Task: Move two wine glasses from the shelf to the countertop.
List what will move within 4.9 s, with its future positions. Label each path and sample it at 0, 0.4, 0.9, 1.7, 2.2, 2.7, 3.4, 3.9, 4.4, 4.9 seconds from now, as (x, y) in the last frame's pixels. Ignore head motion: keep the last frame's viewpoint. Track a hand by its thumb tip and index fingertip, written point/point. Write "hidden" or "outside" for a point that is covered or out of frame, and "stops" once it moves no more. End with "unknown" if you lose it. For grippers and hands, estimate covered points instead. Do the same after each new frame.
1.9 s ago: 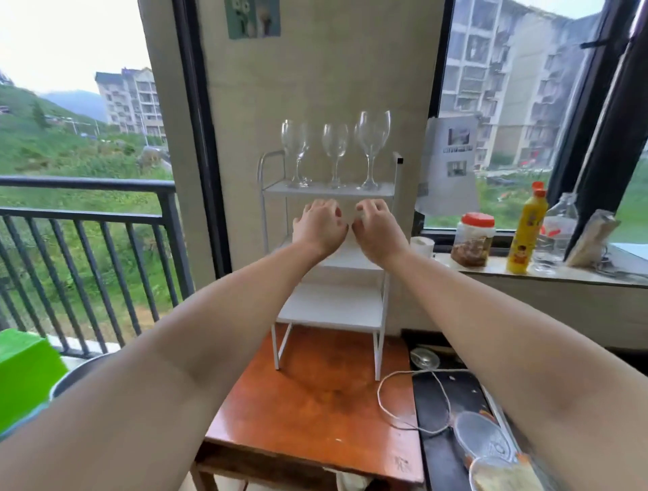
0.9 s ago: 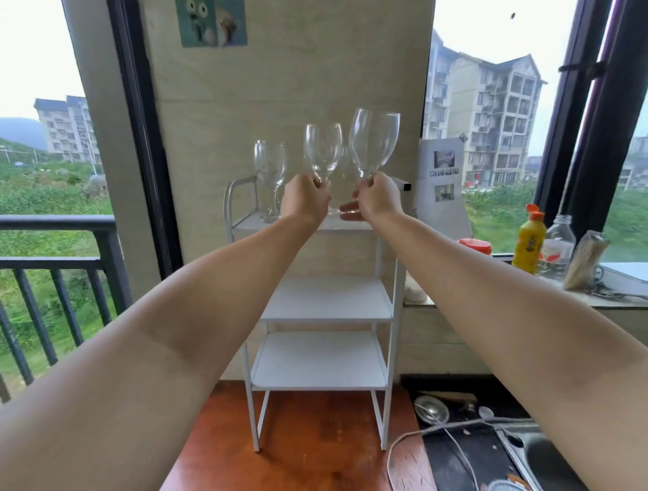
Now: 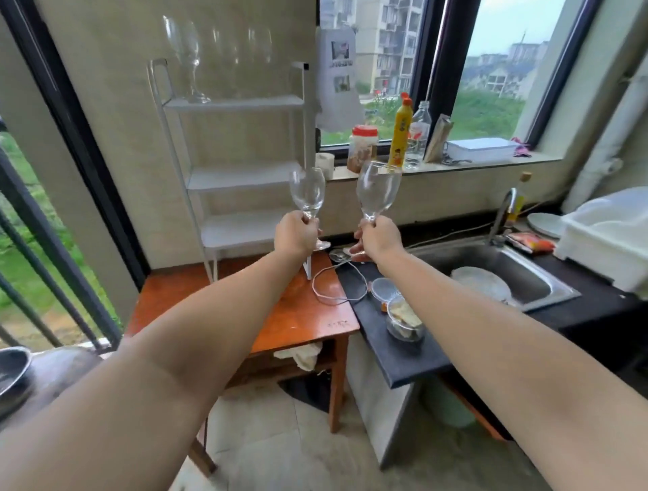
small wine glass: (309, 202) (414, 297) outside outside outside outside outside outside outside outside
large wine glass: (376, 200) (496, 307) outside outside hidden outside outside outside outside outside
left hand: (312, 219)/(316, 230) (409, 318)/(411, 331) outside outside outside outside outside outside outside outside
right hand: (364, 222)/(359, 228) (471, 324)/(464, 334) outside outside outside outside outside outside outside outside

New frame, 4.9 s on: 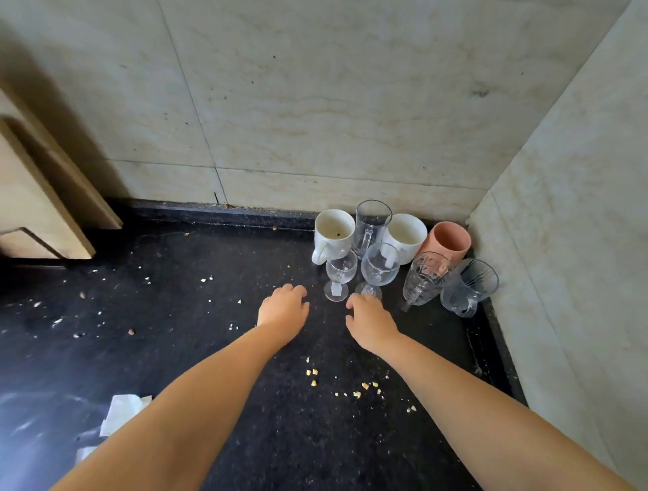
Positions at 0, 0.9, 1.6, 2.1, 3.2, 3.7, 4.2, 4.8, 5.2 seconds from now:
left hand: (305, 297)/(302, 289) outside unknown
right hand: (346, 313)/(348, 304) outside unknown

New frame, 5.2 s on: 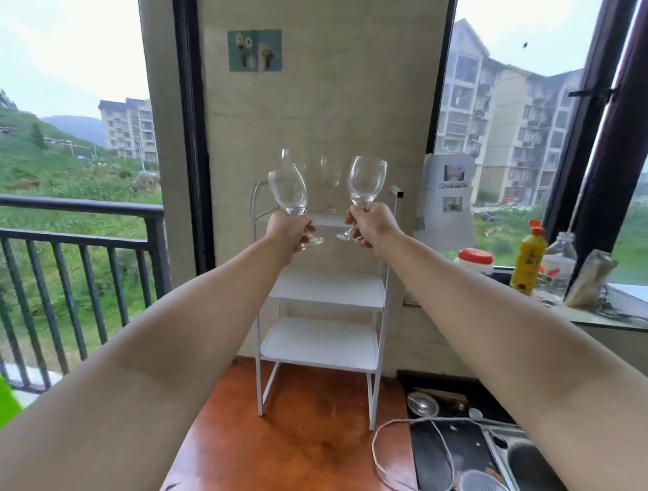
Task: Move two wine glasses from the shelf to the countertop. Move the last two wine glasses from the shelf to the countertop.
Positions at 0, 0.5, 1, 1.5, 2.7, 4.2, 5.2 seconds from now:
small wine glass: (291, 200) (293, 371) outside hidden hidden hidden hidden
small wine glass: (364, 189) (381, 367) outside hidden hidden hidden hidden
left hand: (306, 224)/(310, 225) (306, 401)/(308, 416) outside unknown
right hand: (355, 209)/(349, 221) (369, 389)/(360, 405) outside unknown

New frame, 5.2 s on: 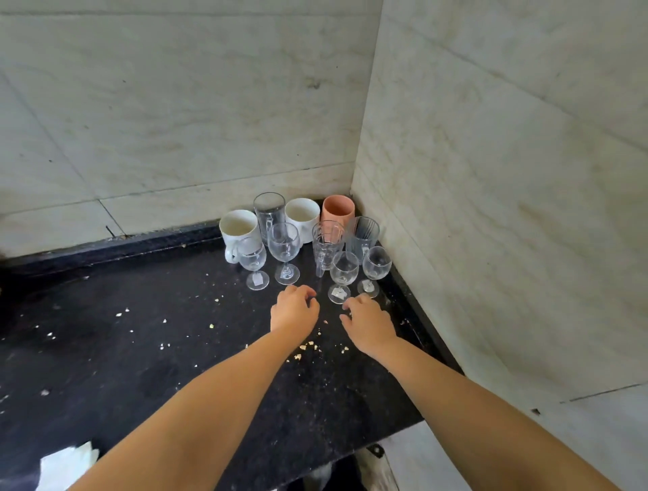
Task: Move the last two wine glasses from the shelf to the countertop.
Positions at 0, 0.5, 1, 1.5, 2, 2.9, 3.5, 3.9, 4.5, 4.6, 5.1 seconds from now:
left hand: (313, 298)/(314, 293) (214, 348)/(218, 338) outside unknown
right hand: (341, 312)/(345, 305) (272, 340)/(273, 328) outside unknown

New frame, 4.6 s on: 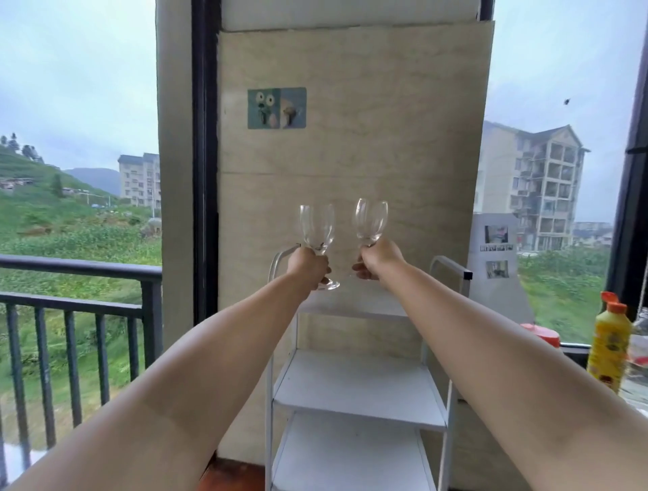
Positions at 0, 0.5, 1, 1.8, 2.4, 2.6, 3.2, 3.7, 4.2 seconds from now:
medium wine glass: (318, 238) (330, 301) outside hidden hidden hidden hidden hidden hidden
small wine glass: (370, 230) (419, 292) outside hidden hidden hidden hidden hidden hidden
left hand: (321, 260)/(325, 262) (340, 334)/(347, 353) outside unknown
right hand: (364, 247)/(358, 251) (410, 314)/(405, 320) outside unknown

